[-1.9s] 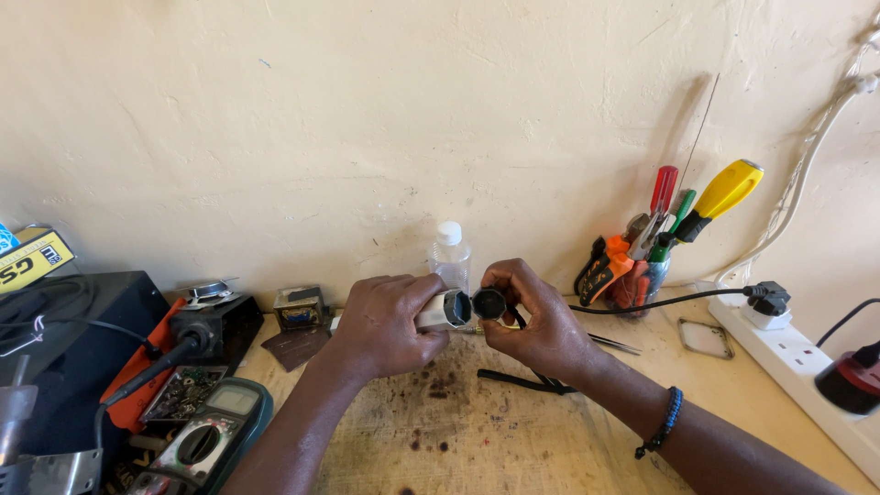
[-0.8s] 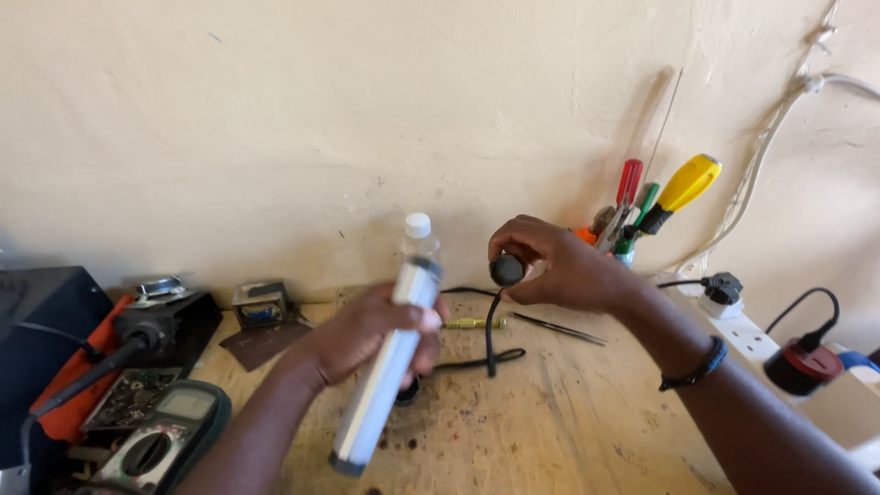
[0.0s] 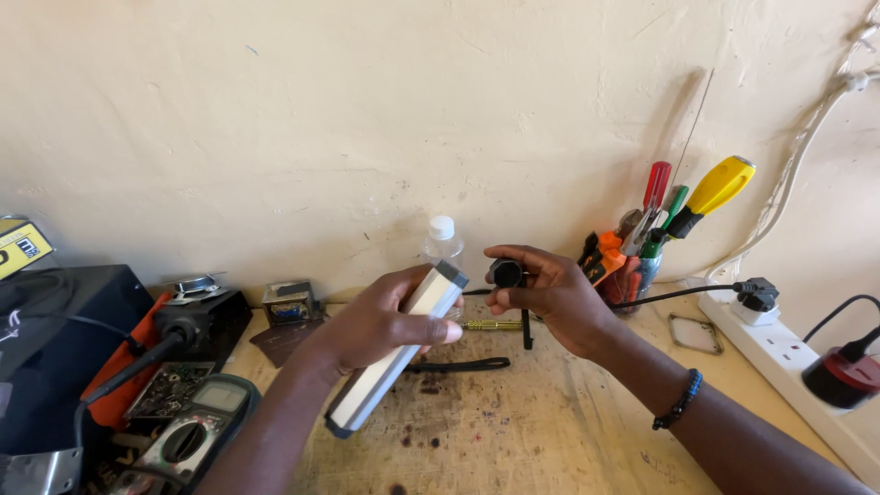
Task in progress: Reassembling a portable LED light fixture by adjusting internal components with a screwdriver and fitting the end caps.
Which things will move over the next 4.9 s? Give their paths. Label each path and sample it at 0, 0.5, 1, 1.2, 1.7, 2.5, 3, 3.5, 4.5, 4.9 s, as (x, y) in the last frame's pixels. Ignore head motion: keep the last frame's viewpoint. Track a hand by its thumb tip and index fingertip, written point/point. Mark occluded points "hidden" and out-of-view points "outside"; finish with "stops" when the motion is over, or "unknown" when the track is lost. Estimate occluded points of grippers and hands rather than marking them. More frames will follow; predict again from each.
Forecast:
white and silver LED tube light: (397, 349) (423, 359) (414, 355) (407, 341) (408, 317) (403, 321) (402, 322) (416, 335) (421, 353) (417, 347)
black end cap with strap: (506, 274) (504, 281) (494, 281) (495, 278) (490, 288) (489, 296) (479, 299) (474, 278) stops
left hand: (459, 335)/(462, 314) (480, 333)/(483, 314) (471, 312)/(476, 312) (470, 310)/(469, 287) (464, 323)/(467, 274) (465, 343)/(462, 283) (464, 343)/(461, 287) (486, 334)/(460, 242) (490, 328)/(479, 248) (478, 337)/(470, 259)
right hand: (495, 298)/(490, 255) (498, 300)/(485, 255) (494, 304)/(482, 259) (495, 303)/(484, 260) (493, 312)/(485, 273) (485, 321)/(479, 281) (479, 322)/(474, 282) (491, 312)/(474, 263) (488, 300)/(476, 270) (485, 310)/(479, 275)

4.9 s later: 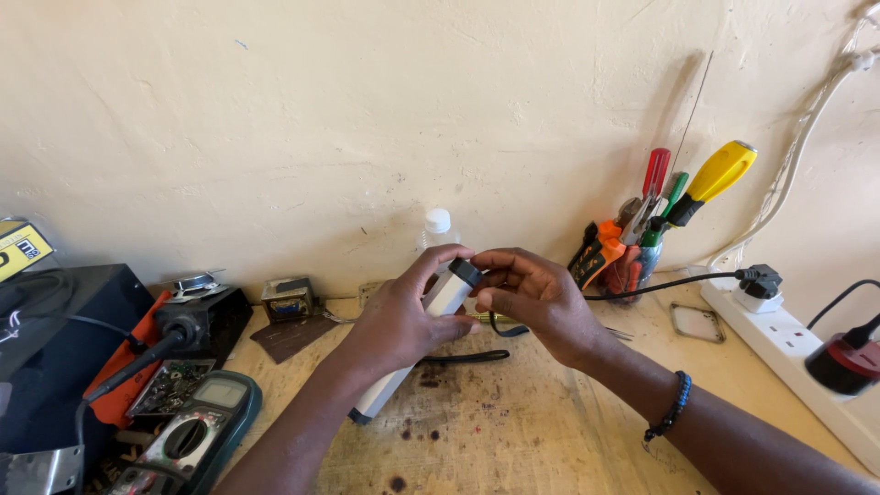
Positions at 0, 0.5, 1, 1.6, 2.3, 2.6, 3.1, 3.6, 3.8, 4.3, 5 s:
white and silver LED tube light: (414, 341) (416, 354) (425, 370) (422, 370) (408, 369) (406, 368) (420, 344) (441, 324) (440, 327) (433, 326) (432, 326)
black end cap with strap: (466, 271) (460, 271) (463, 283) (457, 282) (462, 278) (464, 280) (497, 283) (513, 275) (511, 280) (505, 276) (503, 276)
left hand: (474, 330)/(466, 252) (467, 331)/(454, 264) (467, 344)/(469, 268) (461, 341)/(469, 280) (465, 328)/(472, 272) (466, 329)/(478, 280) (455, 321)/(475, 281) (455, 355)/(468, 280) (456, 365)/(466, 279) (450, 354)/(463, 277) (450, 353)/(463, 277)
right hand: (482, 303)/(476, 268) (453, 320)/(452, 251) (459, 315)/(460, 265) (454, 307)/(455, 257) (483, 288)/(473, 270) (486, 287)/(475, 278) (496, 300)/(485, 274) (510, 309)/(501, 262) (506, 313)/(494, 271) (504, 307)/(490, 261) (501, 300)/(486, 261)

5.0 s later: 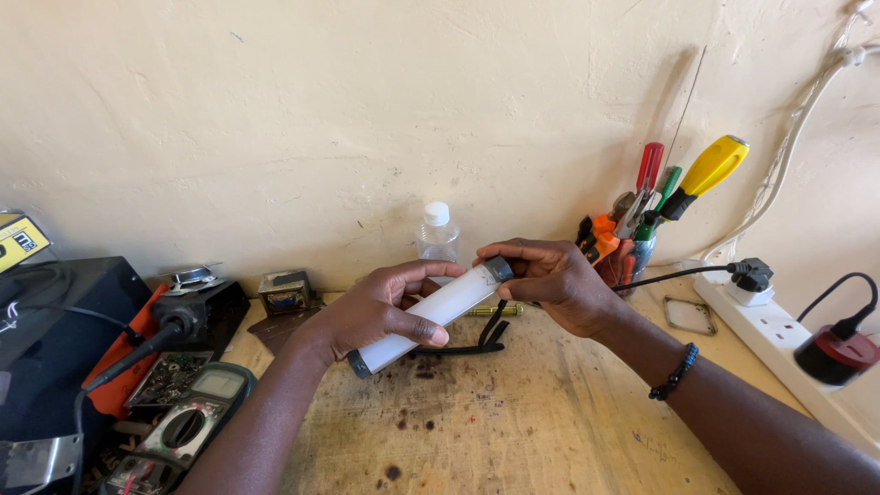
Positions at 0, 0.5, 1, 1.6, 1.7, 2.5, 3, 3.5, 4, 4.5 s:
white and silver LED tube light: (429, 318) (440, 270) (329, 271) (372, 325) (378, 325) (395, 318) (392, 317) (392, 314) (391, 311) (389, 307)
black end cap with strap: (499, 269) (518, 251) (349, 363) (316, 375) (322, 370) hidden hidden hidden hidden hidden
black end cap with strap: hidden (371, 357) (371, 357) (471, 310) (484, 299) (476, 292) (479, 279) (472, 282) (466, 282) (455, 284)
left hand: (446, 344)/(460, 270) (373, 236)/(436, 232) (296, 196)/(350, 189) (393, 298)/(437, 270) (404, 308)/(449, 274) (448, 341)/(458, 285) (445, 327)/(453, 278) (446, 308)/(449, 269) (444, 310)/(448, 274) (451, 307)/(445, 268)
right hand: (497, 292)/(483, 255) (514, 269)/(507, 234) (423, 341)/(415, 334) (473, 328)/(451, 321) (490, 316)/(464, 306) (486, 314)/(462, 271) (478, 301)/(477, 261) (475, 295)/(470, 255) (464, 304)/(464, 265) (456, 304)/(461, 266)

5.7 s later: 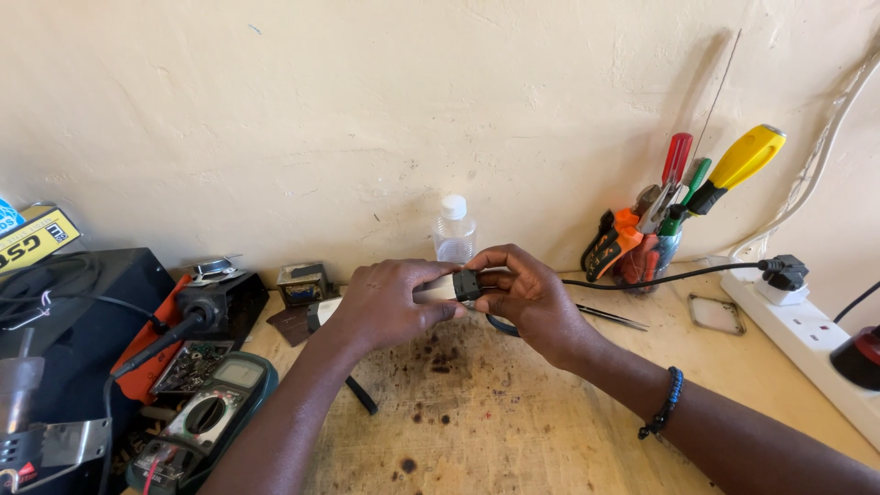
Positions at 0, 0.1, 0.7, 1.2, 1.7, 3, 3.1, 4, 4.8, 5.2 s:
white and silver LED tube light: (393, 300) (393, 300) (408, 286) (410, 288) (403, 282) (397, 290) (397, 290) (396, 293) stops
black end cap with strap: (314, 316) (313, 317) hidden hidden (333, 294) (324, 304) (322, 305) (321, 309) (320, 313) (321, 317)
black end cap with strap: (469, 285) (469, 286) (470, 276) (474, 279) (483, 258) (467, 277) stops
left hand: (458, 309)/(456, 267) (460, 307)/(457, 269) (468, 304)/(466, 253) (477, 310)/(473, 252) (470, 296)/(462, 244) (466, 304)/(461, 253) (464, 303)/(460, 253) (459, 306)/(458, 258) stops
right hand: (473, 307)/(473, 268) (473, 308)/(467, 271) (470, 296)/(475, 250) (474, 298)/(473, 245) (484, 283)/(481, 232) (473, 291)/(470, 249) (474, 291)/(471, 249) (468, 297)/(464, 257) (467, 303)/(463, 265) (471, 300)/(469, 264)

